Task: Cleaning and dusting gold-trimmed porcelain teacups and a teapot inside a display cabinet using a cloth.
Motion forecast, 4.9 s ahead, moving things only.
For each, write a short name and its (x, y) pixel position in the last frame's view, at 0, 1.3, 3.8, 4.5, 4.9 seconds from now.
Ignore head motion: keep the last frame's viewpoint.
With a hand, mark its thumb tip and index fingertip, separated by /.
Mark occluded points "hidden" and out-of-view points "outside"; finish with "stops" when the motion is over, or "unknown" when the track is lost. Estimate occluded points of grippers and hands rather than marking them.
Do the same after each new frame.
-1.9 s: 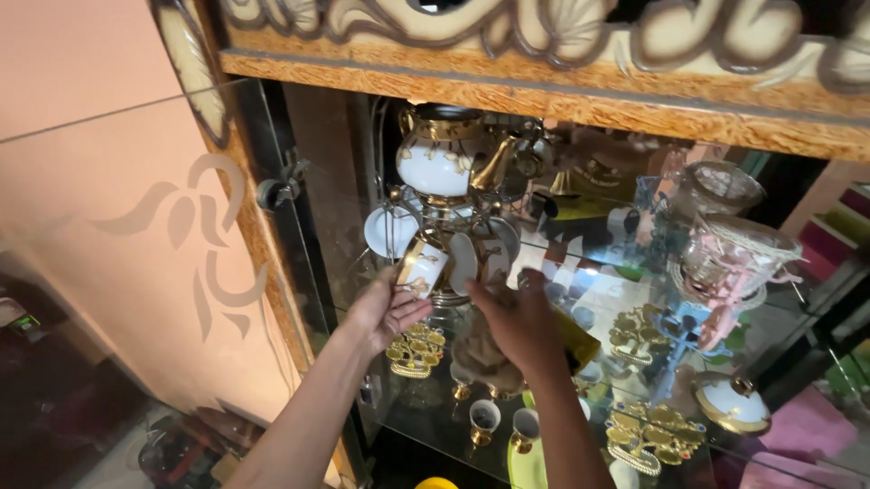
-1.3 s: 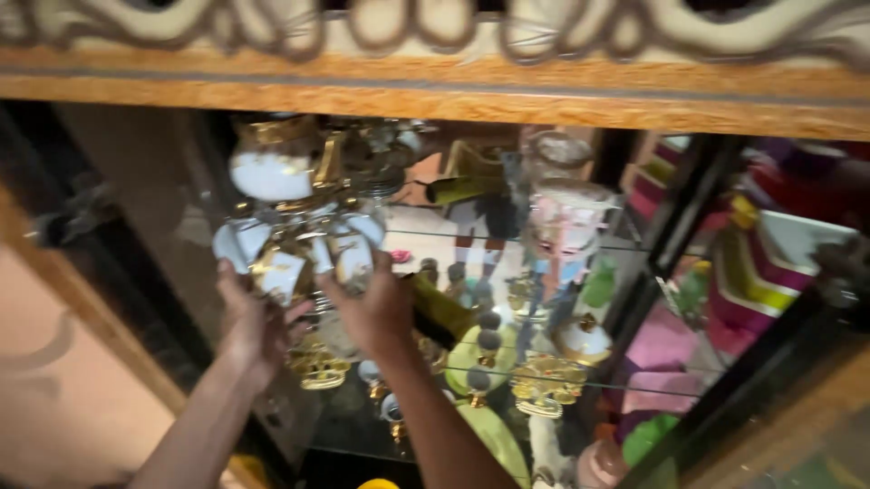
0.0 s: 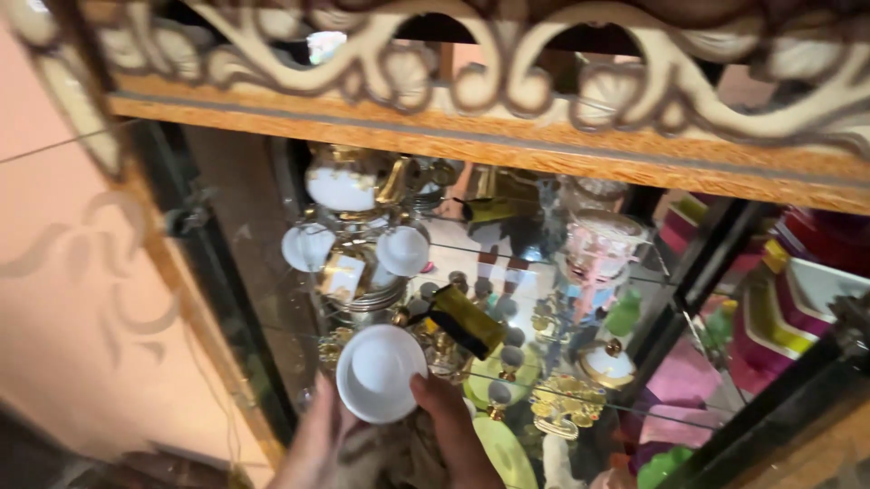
white and gold porcelain teacup: (381, 374) outside outside outside outside
grey-beige dusting cloth: (387, 455) outside outside outside outside
left hand: (316, 371)/(357, 360) outside/(269, 479) outside outside outside
right hand: (427, 375)/(406, 370) outside outside outside outside

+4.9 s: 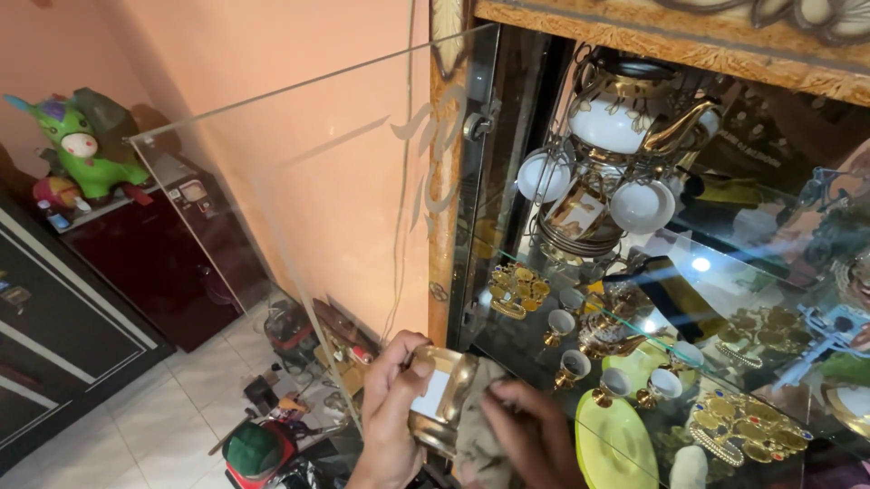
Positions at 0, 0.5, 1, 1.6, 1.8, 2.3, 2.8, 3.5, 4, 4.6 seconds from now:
white and gold porcelain teacup: (443, 399) (437, 401) (451, 398) (440, 414) (432, 411) (438, 408) (430, 412) (432, 390) (427, 409) (433, 417)
grey-beige dusting cloth: (483, 432) (480, 444) (492, 457) (535, 412) (499, 434) (498, 434) (476, 463) (462, 469) (503, 440) (512, 440)
left hand: (424, 366)/(431, 352) (408, 371)/(429, 347) (422, 368)/(431, 354) (404, 366)/(426, 355) (394, 360)/(415, 366) (402, 374)/(421, 347) (400, 380)/(417, 353) (393, 370)/(414, 345) (391, 373)/(413, 359) (387, 371)/(434, 363)
right hand: (482, 449)/(487, 405) (463, 466)/(487, 399) (461, 448)/(478, 418) (538, 398)/(543, 364) (528, 405)/(528, 381) (501, 425)/(507, 399) (454, 445)/(471, 416) (433, 472)/(447, 445) (482, 414)/(497, 393) (489, 418)/(505, 397)

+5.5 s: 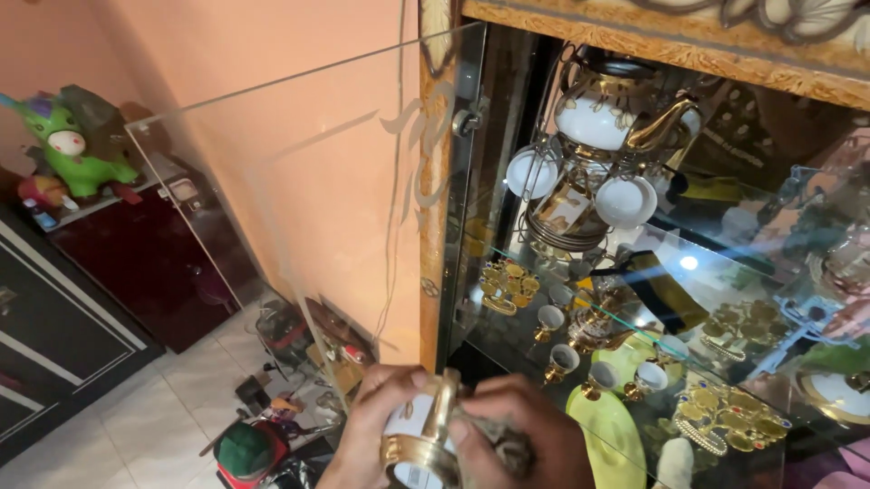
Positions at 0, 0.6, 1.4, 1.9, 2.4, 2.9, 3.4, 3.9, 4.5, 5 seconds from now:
white and gold porcelain teacup: (421, 435) (425, 397) (458, 367) (444, 343) (444, 356) (438, 380) (439, 387) (427, 410) (423, 444) (427, 441)
grey-beige dusting cloth: (500, 443) (497, 420) (525, 390) (486, 417) (501, 386) (501, 391) (497, 391) (498, 406) (499, 448) (527, 447)
left hand: (411, 392)/(429, 401) (444, 384)/(433, 360) (407, 375)/(431, 352) (398, 354)/(424, 328) (444, 355)/(462, 365) (453, 375)/(445, 401) (440, 382)/(448, 399) (384, 378)/(406, 408) (362, 366)/(389, 428) (388, 352)/(389, 421)
right hand: (461, 429)/(468, 413) (468, 388)/(477, 377) (513, 356)/(517, 345) (475, 383)/(488, 368) (473, 364)/(490, 354) (472, 363)/(481, 355) (469, 368)/(473, 359) (497, 367)/(505, 355) (501, 463)/(487, 410) (493, 437)/(504, 411)

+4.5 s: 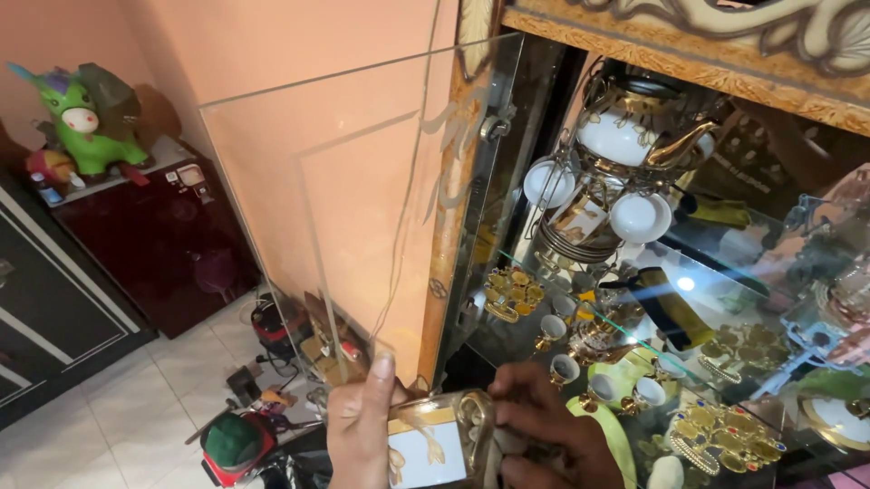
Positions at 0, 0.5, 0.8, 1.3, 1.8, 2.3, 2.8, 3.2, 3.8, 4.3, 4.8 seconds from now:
white and gold porcelain teacup: (435, 441) (439, 439) (441, 443) (427, 450) (439, 447) (444, 439) (443, 446) (431, 443) (440, 476) (430, 486) (433, 473)
grey-beige dusting cloth: (514, 448) (540, 450) (539, 430) (498, 466) (541, 458) (528, 447) (529, 450) (530, 451) (536, 473) (553, 453) (554, 457)
left hand: (378, 361)/(401, 423) (404, 349)/(401, 417) (415, 357)/(411, 416) (411, 357)/(405, 413) (441, 355)/(416, 423) (447, 348)/(414, 411) (441, 363)/(411, 421) (392, 372)/(405, 428) (423, 405)/(418, 449) (453, 403)/(434, 449) (451, 378)/(439, 432)
right hand: (515, 464)/(503, 411) (506, 438)/(518, 413) (520, 443)/(528, 395) (499, 469)/(504, 439) (516, 465)/(497, 424) (494, 453)/(492, 449) (488, 447)/(494, 434) (498, 445)/(507, 409) (528, 471)/(494, 438) (538, 478)/(521, 457) (573, 426)/(539, 409)

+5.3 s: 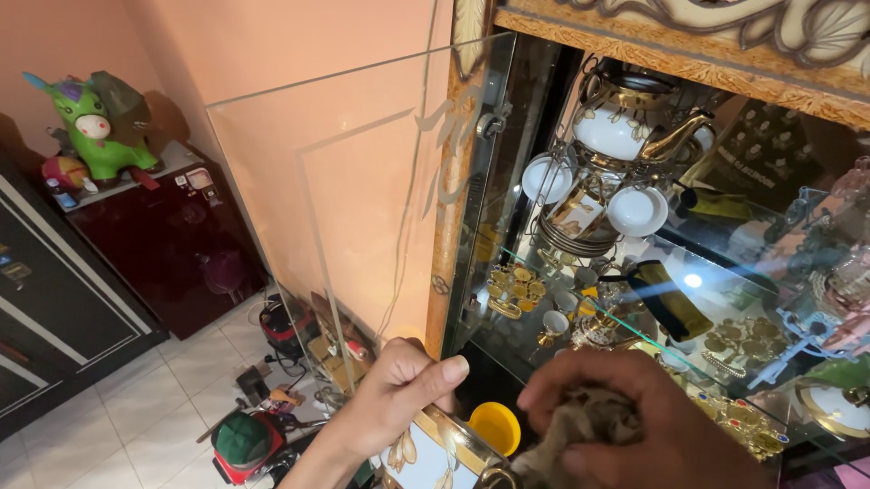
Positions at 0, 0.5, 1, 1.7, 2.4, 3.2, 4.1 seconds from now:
white and gold porcelain teacup: (438, 455) (444, 458) (437, 459) (425, 453) (432, 435) (430, 399) (433, 420)
grey-beige dusting cloth: (578, 432) (551, 448) (544, 464) (537, 476) (543, 463) (513, 434) (521, 406)
left hand: (455, 366)/(441, 418) (476, 378)/(448, 426) (462, 373)/(452, 427) (438, 369)/(434, 422) (429, 353)/(427, 402) (362, 356)/(391, 364) (381, 337)/(410, 389)
right hand: (568, 468)/(556, 418) (514, 479)/(531, 464) (512, 485)/(513, 470) outside/(506, 477) (503, 456)/(512, 443) (511, 421)/(529, 408) (494, 394)/(486, 369)

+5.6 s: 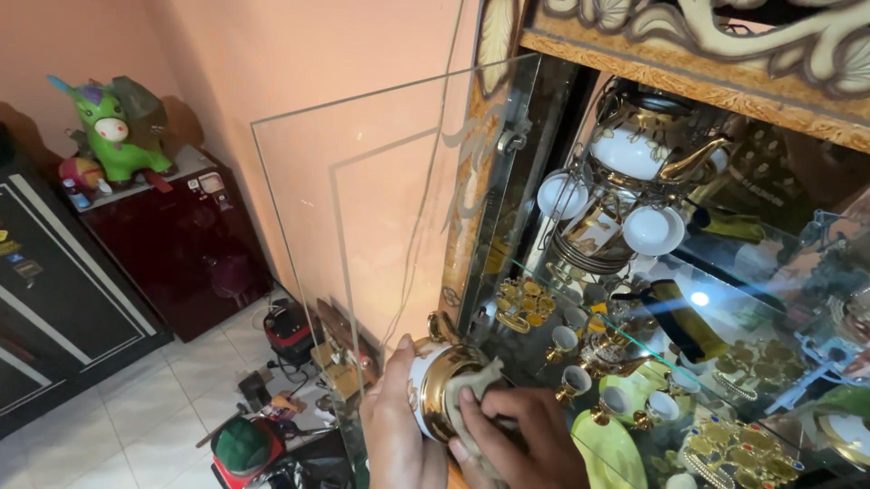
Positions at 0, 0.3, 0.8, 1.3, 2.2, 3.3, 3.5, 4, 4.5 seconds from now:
white and gold porcelain teacup: (444, 387) (448, 391) (455, 379) (455, 370) (449, 337) (457, 327) (460, 338) (462, 333) (473, 339)
grey-beige dusting cloth: (483, 414) (505, 397) (474, 395) (495, 402) (495, 379) (490, 364) (511, 367) (497, 386) (519, 393)
left hand: (402, 344)/(429, 348) (402, 347)/(434, 356) (421, 346)/(447, 354) (432, 339)/(456, 330) (418, 322)/(439, 301) (431, 337)/(448, 317) (437, 335)/(460, 314) (436, 333)/(456, 315) (429, 345)/(456, 319)
right hand: (458, 440)/(462, 401) (515, 384)/(513, 360) (465, 402)/(470, 383) (501, 366)/(490, 344) (493, 350)/(496, 353) (469, 350)/(491, 342) (506, 339)/(513, 345) (478, 381)/(491, 367) (490, 384)/(518, 366)

